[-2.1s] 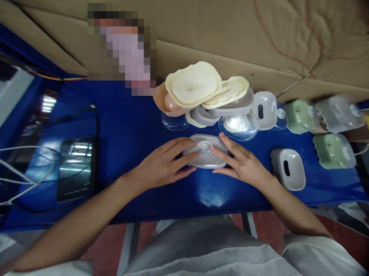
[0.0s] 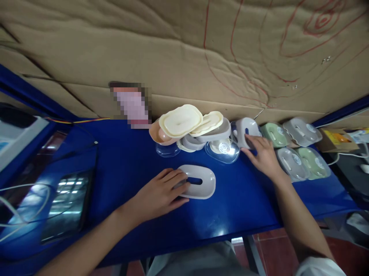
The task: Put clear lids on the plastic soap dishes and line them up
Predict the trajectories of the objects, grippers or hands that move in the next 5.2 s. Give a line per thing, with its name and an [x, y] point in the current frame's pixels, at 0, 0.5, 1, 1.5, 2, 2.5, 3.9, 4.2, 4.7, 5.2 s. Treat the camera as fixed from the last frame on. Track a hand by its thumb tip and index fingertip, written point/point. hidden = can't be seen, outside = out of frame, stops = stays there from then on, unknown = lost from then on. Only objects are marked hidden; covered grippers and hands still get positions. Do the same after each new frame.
grey soap dish: [196, 182] [189, 177] [189, 179] [189, 179] [178, 167] [148, 174] stops
grey soap dish: [248, 133] [243, 135] [249, 128] [236, 140] [216, 157] [216, 155] [205, 176] [204, 174] [204, 175] [284, 135]
cream soap dish base: [181, 121] [181, 121] [187, 121] [221, 183] [210, 180] [217, 183] hidden hidden hidden hidden
clear lid with sticker: [223, 150] [223, 150] [223, 150] [223, 150] [223, 150] [223, 150] [223, 155] [205, 171] [204, 171] [284, 131]
left hand: [186, 196]/[190, 186] [187, 195]/[186, 182] [181, 135]/[181, 135] [206, 188]/[207, 186] [201, 190]/[202, 172] [212, 205]/[213, 192] [200, 192]/[204, 174] [201, 191]/[202, 168] [201, 192]/[200, 171] [201, 193]/[207, 182]
right hand: [243, 150]/[245, 136] [245, 147]/[243, 138] [251, 147]/[251, 136] [241, 165]/[242, 154] [225, 176]/[221, 168] [230, 174]/[225, 165] [234, 166]/[232, 149] [219, 185]/[210, 171] [215, 189]/[207, 174] [283, 145]/[295, 126]

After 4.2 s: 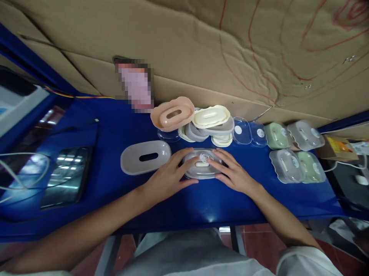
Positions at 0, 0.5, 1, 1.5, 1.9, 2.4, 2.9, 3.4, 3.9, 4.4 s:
grey soap dish: [202, 165] [201, 165] [285, 135] [287, 132] stops
clear lid with sticker: [202, 162] [202, 162] [286, 131] [287, 130] stops
cream soap dish base: [211, 117] [211, 117] [211, 117] [211, 117] [211, 117] [211, 117] [211, 115] [214, 169] [205, 178] [203, 184]
grey soap dish: [221, 127] [221, 127] [221, 127] [221, 127] [221, 127] [221, 127] [221, 127] [221, 127] [227, 140] [204, 169]
clear lid with sticker: [242, 131] [242, 131] [242, 131] [242, 131] [244, 139] [245, 139] stops
left hand: [197, 181]/[200, 159] [196, 181]/[197, 161] [197, 182]/[203, 172] [197, 183]/[203, 176] [196, 182]/[202, 175] [195, 181]/[205, 175] [192, 173]/[201, 167] [195, 184]/[205, 177] [194, 194]/[192, 185] [195, 183]/[202, 174]
right hand: [214, 177]/[207, 162] [210, 180]/[204, 164] [284, 146]/[299, 127] [271, 135]/[285, 124] [237, 151]/[237, 144] [224, 126]/[220, 127] [228, 123]/[225, 118] [225, 161]/[221, 155] [221, 156]/[221, 139] [207, 189]/[199, 178]

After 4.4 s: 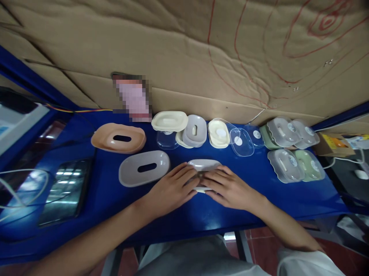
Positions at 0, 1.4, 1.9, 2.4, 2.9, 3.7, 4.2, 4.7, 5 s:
grey soap dish: [204, 173] [205, 172] [203, 172] [202, 172] [202, 173] [202, 167] [199, 170] [197, 169] [196, 169]
clear lid with sticker: [242, 142] [236, 173] [228, 179] [200, 196] [215, 167] [201, 164] [198, 167] stops
left hand: [196, 189]/[202, 179] [194, 187]/[199, 183] [194, 186]/[203, 179] [198, 191]/[201, 180] [198, 189]/[201, 164] [196, 183]/[202, 164] [197, 183]/[202, 163] [195, 184]/[197, 163] [194, 184]/[196, 166]
right hand: [207, 194]/[199, 184] [237, 173]/[227, 156] [235, 174]/[227, 172] [213, 175]/[204, 168] [224, 172]/[221, 158] [211, 182]/[207, 157] [211, 183]/[208, 154] [208, 183]/[202, 161] [208, 183]/[201, 164]

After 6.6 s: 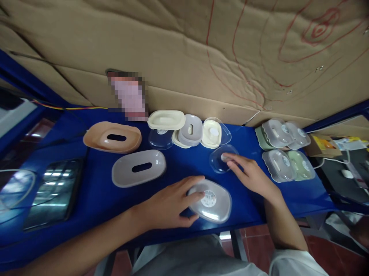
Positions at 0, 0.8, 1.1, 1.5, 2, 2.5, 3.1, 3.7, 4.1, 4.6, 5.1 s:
grey soap dish: [139, 168] [139, 168] [148, 169] [159, 168] [187, 174] [197, 183] [190, 165] [194, 164] [200, 167] [197, 168] [202, 170]
grey soap dish: [209, 202] [229, 168] [249, 140] stops
clear lid with sticker: [209, 199] [228, 165] [250, 138] [249, 135] stops
clear lid with sticker: [224, 159] [220, 161] [219, 162] [219, 162] [222, 160] [222, 160] [246, 166] [246, 166] [246, 166] [246, 166] [232, 159]
cream soap dish base: [211, 134] [211, 134] [211, 134] [211, 134] [211, 134] [211, 134] [213, 141] [209, 178] [203, 182] hidden hidden
left hand: [195, 213]/[203, 196] [191, 186]/[190, 171] [179, 175]/[176, 174] [185, 181]/[184, 178] [192, 197]/[200, 188] [194, 200]/[202, 194] [185, 180]/[195, 173] [185, 180]/[199, 172] [190, 181]/[203, 176] [191, 183]/[199, 178] [190, 183]/[195, 162]
right hand: [229, 165]/[222, 156] [233, 182]/[234, 157] [244, 144]/[255, 133] [243, 143]/[256, 131] [230, 157]/[228, 156] [220, 159]/[213, 152] [221, 159]/[216, 153] [211, 186]/[212, 183] [215, 187]/[218, 149] [211, 190]/[203, 160] [227, 173]/[230, 145]

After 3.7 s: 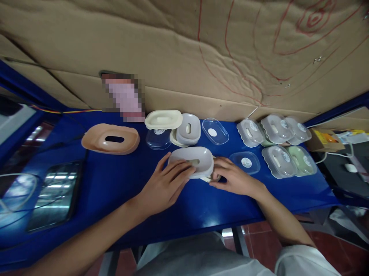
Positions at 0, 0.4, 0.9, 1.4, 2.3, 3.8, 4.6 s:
grey soap dish: [191, 163] [198, 165] [196, 167] [201, 169] [198, 172] [198, 170] [258, 128]
clear lid with sticker: [244, 163] [244, 163] [244, 163] [231, 156] [199, 169] [199, 167] [259, 125]
left hand: [184, 179]/[197, 170] [189, 180]/[202, 174] [190, 182]/[198, 176] [189, 182]/[193, 161] [192, 188]/[194, 159] [189, 184]/[192, 157] [188, 179]/[196, 166]
right hand: [210, 184]/[212, 181] [214, 185]/[216, 147] [211, 187]/[201, 159] [226, 171]/[228, 142] [200, 190]/[192, 165] [205, 186]/[196, 164] [251, 133]/[271, 121]

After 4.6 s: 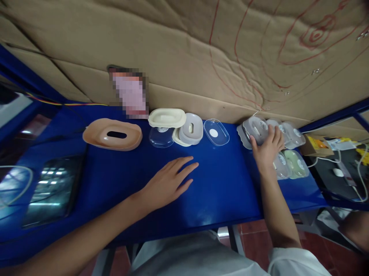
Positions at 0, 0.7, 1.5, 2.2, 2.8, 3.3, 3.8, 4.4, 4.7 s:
clear lid with sticker: [216, 132] [218, 138] [230, 141] [230, 141] [228, 141] [219, 147] [221, 144] [195, 161] [197, 163]
grey soap dish: [191, 129] [191, 138] [200, 154] [195, 157] [193, 158] [194, 164] [195, 162] [194, 163] [195, 165]
cream soap dish base: [178, 139] [175, 141] [182, 147] [190, 170] hidden hidden hidden hidden hidden
left hand: [189, 178]/[198, 165] [187, 163]/[190, 151] [188, 170]/[190, 162] [189, 173]/[197, 157] [188, 171]/[191, 165] [184, 174]/[190, 150] [185, 173]/[190, 150] [187, 175]/[193, 150] [190, 178]/[195, 152]
right hand: [251, 136]/[270, 125] [224, 150]/[219, 145] [215, 165]/[210, 152] [209, 165]/[201, 160] [223, 148]/[231, 140] [224, 156]/[225, 148] [221, 156]/[223, 143] [203, 180]/[193, 168] [202, 180]/[191, 172]

